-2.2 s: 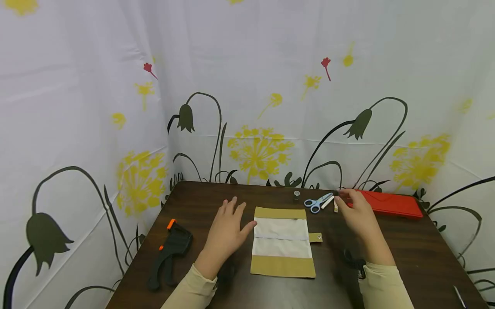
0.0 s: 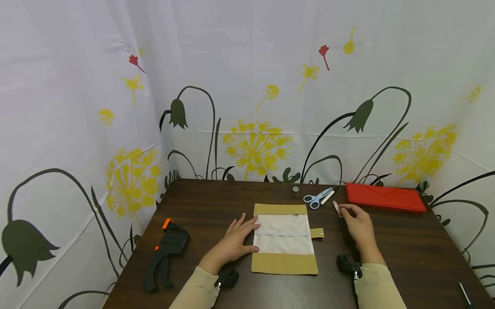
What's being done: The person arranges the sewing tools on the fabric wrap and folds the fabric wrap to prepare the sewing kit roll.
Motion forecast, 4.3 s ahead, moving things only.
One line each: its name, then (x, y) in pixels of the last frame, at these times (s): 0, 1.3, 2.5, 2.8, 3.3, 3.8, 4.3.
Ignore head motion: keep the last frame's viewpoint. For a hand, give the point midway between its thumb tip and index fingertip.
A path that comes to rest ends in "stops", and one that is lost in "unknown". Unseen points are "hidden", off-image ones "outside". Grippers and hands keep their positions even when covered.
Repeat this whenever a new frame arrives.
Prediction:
small pink and white needle tube: (336, 208) (334, 210) (288, 219) (280, 221) (268, 217) (267, 220) (266, 222)
right hand: (330, 206) (329, 210) (283, 213) (273, 213) (263, 210) (260, 213) (259, 214)

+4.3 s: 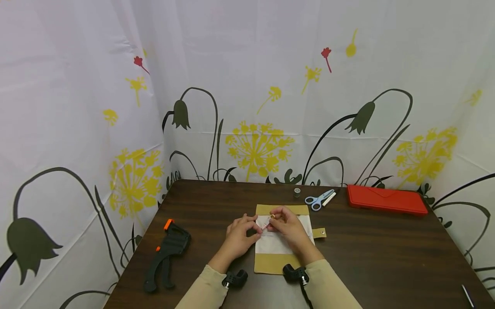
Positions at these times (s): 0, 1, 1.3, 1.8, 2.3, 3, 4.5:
small pink and white needle tube: (268, 223) (265, 227) (264, 230) (262, 234) stops
right hand: (260, 215) (257, 220) (255, 222) (254, 224) (254, 225) (254, 223) (292, 187)

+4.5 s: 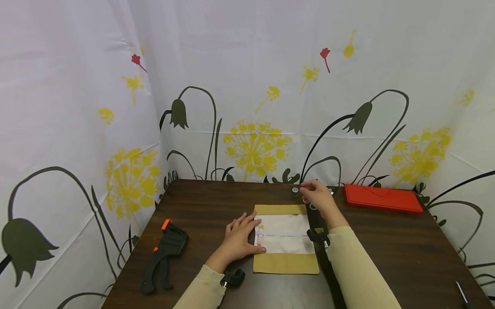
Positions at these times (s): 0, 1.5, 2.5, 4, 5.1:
dark green thread spool: (295, 192) (290, 193) (282, 198) (273, 224) (273, 226)
right hand: (290, 187) (277, 191) (275, 196) (265, 222) (264, 225)

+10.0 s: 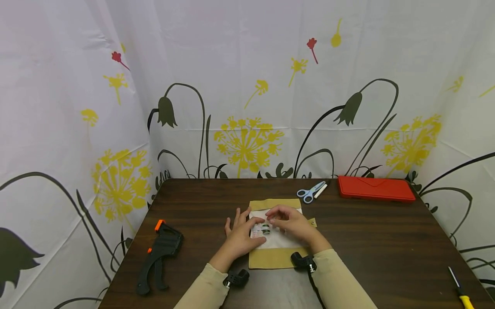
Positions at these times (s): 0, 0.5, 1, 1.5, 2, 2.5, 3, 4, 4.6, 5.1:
white thread snips with black tip: (321, 190) (321, 190) (321, 190) (321, 190) (324, 189) (326, 190) (329, 194) (335, 191) (298, 192) (284, 207)
right hand: (258, 217) (276, 206) (305, 197) (309, 196) (309, 198) (312, 198) (322, 198) (337, 183) (298, 184) (282, 197)

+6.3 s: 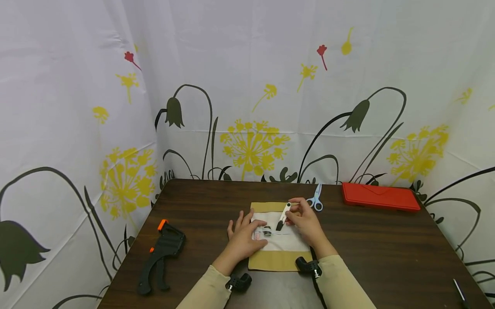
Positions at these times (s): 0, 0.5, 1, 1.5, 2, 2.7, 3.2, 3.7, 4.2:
white thread snips with black tip: (283, 217) (280, 222) (278, 224) (277, 230) stops
right hand: (277, 206) (274, 209) (271, 211) (269, 215) (268, 216) (270, 215) (291, 202) (314, 204) (313, 206)

